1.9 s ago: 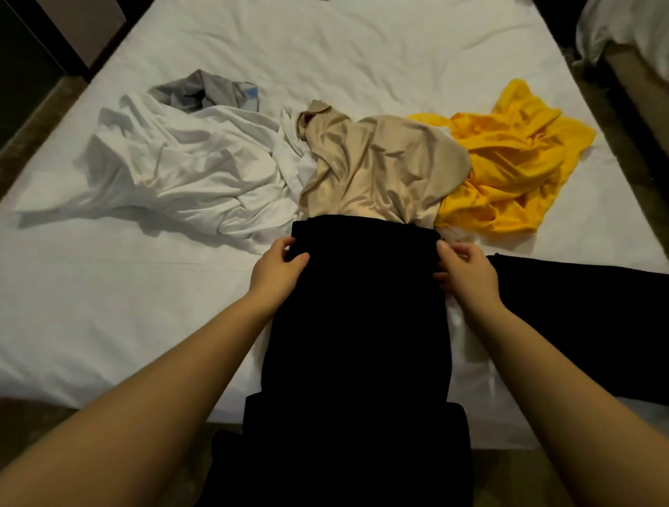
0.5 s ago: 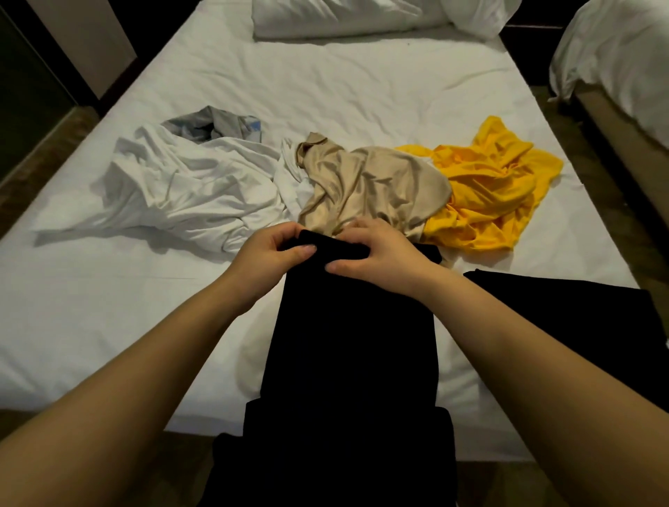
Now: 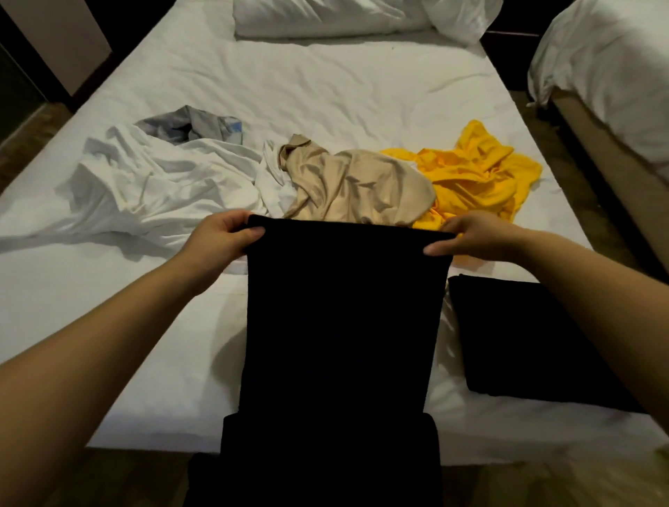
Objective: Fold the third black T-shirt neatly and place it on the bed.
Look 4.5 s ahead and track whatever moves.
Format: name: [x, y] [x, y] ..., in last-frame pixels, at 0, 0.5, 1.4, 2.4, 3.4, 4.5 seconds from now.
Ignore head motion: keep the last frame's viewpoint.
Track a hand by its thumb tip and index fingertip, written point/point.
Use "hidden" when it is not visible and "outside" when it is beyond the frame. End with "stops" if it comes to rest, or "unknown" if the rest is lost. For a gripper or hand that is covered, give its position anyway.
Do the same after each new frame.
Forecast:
black T-shirt: [337, 366] [355, 307] [340, 353] [337, 452] [335, 460] [336, 500]
left hand: [260, 230]/[269, 226] [270, 134]/[270, 117] [290, 272]/[263, 233] outside/[200, 474] outside/[204, 478] outside
right hand: [417, 245]/[434, 251] [419, 137]/[432, 128] [386, 250]/[415, 215] outside outside outside

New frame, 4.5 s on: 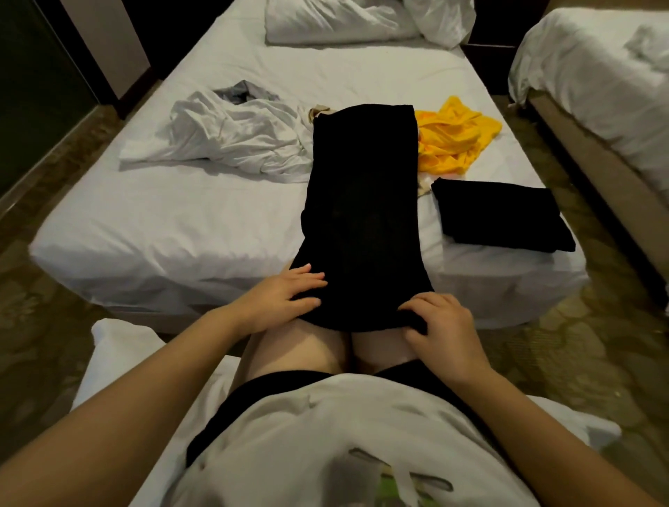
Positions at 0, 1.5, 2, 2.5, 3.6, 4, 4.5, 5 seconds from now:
black T-shirt: [364, 222] [351, 260] [354, 265] [361, 193] [357, 206] stops
left hand: [325, 303]/[329, 279] [285, 338]/[290, 329] [283, 342]/[303, 345] [316, 218]/[329, 215] [315, 164]/[317, 166] [315, 197]/[311, 199] [299, 240]/[298, 245] [301, 258]/[302, 254]
right hand: [407, 328]/[397, 311] [406, 363]/[401, 355] [409, 374]/[401, 368] [428, 197]/[425, 175] [403, 146]/[403, 149] [398, 205]/[404, 204] [395, 254]/[407, 246] [398, 270]/[409, 241]

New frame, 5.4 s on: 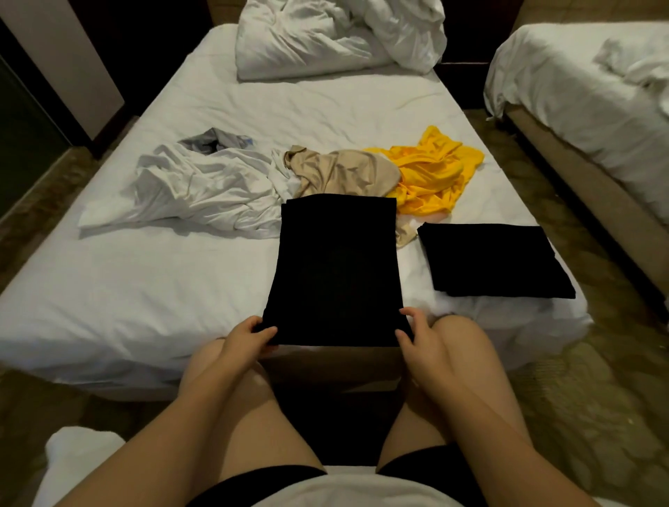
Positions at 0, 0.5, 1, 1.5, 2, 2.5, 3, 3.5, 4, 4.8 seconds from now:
black T-shirt: [337, 272] [335, 301] [331, 337] [330, 304] [337, 283] [336, 282] [333, 287] [333, 286] [371, 261] [494, 252]
left hand: [273, 331]/[274, 331] [266, 349]/[271, 346] [258, 387]/[271, 381] [253, 318]/[258, 317] [276, 241]/[275, 250] [286, 244]/[271, 238] [331, 272]/[321, 259] [303, 278]/[281, 255] [333, 251]/[317, 220] [464, 244]/[443, 214]
right hand: [397, 328]/[399, 310] [410, 350]/[401, 346] [412, 392]/[402, 372] [406, 324]/[407, 323] [383, 244]/[386, 254] [385, 245]/[397, 245] [348, 274]/[364, 252] [369, 278]/[381, 255] [420, 253]/[424, 223] [540, 247]/[535, 221]

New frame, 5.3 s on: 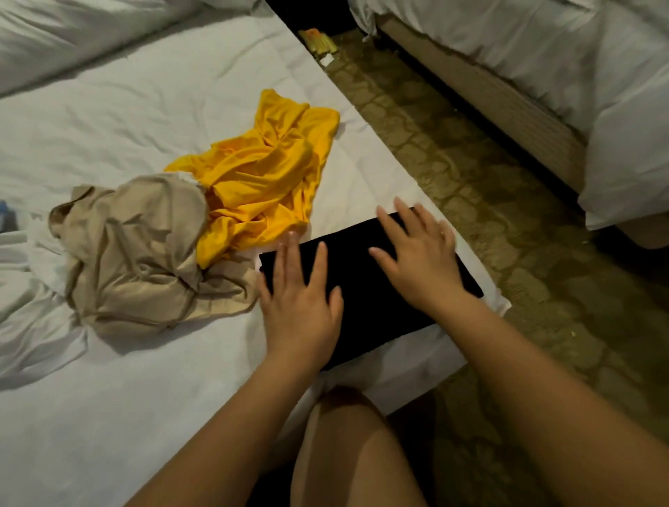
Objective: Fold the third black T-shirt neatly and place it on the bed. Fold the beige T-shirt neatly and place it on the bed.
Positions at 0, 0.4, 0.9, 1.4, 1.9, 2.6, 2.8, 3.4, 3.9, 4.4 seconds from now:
black T-shirt: [364, 287] [354, 297] stops
beige T-shirt: [139, 252] [139, 252] [139, 252] [141, 250] [81, 254] outside outside outside outside outside
left hand: [335, 288]/[318, 250] [346, 309]/[324, 269] [182, 352]/[156, 304] [126, 346]/[97, 318] [35, 343]/outside outside outside unknown
right hand: [374, 243]/[380, 202] [358, 273]/[364, 235] [250, 301]/[245, 245] [158, 326]/[158, 287] [30, 290]/[48, 284] unknown

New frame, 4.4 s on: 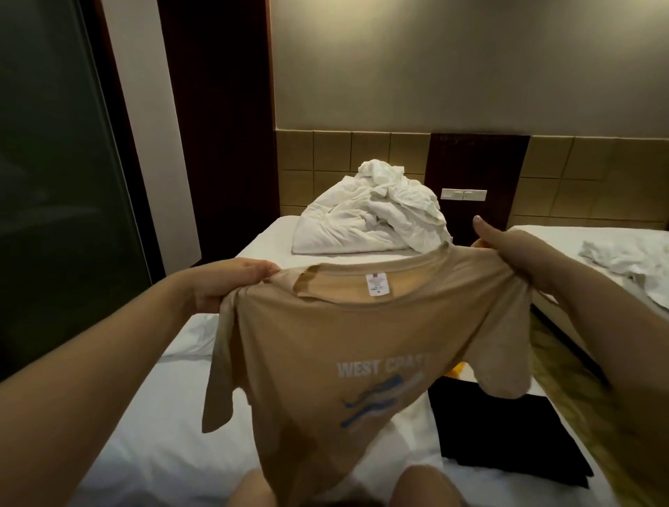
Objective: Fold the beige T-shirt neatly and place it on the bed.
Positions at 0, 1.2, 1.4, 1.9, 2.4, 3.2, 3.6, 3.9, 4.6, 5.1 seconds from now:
beige T-shirt: [361, 361] [356, 277] [355, 225] [354, 264] [367, 351] [343, 410] [339, 406] [333, 396] [326, 382] [344, 299]
left hand: [282, 269]/[291, 289] [297, 94]/[299, 102] outside [227, 39]/[238, 59] [335, 217]/[350, 225] [334, 280]/[343, 287] [336, 280]/[347, 288] [343, 282]/[344, 281] [346, 287]/[349, 278] [335, 195]/[332, 194]
right hand: [467, 217]/[465, 257] [490, 94]/[474, 106] outside [535, 44]/[475, 74] [422, 218]/[393, 212] [339, 294]/[337, 300] [342, 288]/[334, 295] [343, 313]/[323, 290] [345, 283]/[338, 295] [331, 170]/[336, 178]

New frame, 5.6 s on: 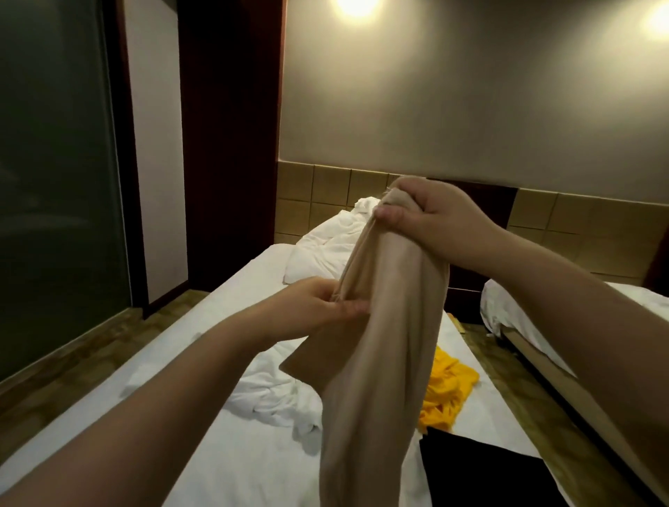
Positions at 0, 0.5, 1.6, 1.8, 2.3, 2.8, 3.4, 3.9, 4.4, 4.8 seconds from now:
beige T-shirt: [376, 350] [382, 364] [392, 382] [384, 380] [379, 336] [395, 301] [377, 356] [383, 317] [360, 325] [349, 339]
left hand: [376, 301]/[373, 306] [338, 296]/[330, 314] [313, 285]/[318, 279] [299, 266]/[312, 270] [318, 226]/[310, 223] [294, 171]/[292, 174] [291, 228]/[291, 228] [277, 199]/[271, 196] [261, 211]/[260, 208] [258, 214]/[250, 209]
right hand: [370, 205]/[380, 211] [393, 238]/[399, 244] [432, 305]/[436, 300] [421, 284]/[410, 273] [430, 251]/[436, 246] [469, 168]/[465, 152] [427, 263]/[436, 250] [437, 211]/[453, 211] [432, 242]/[434, 240] [423, 225]/[427, 222]

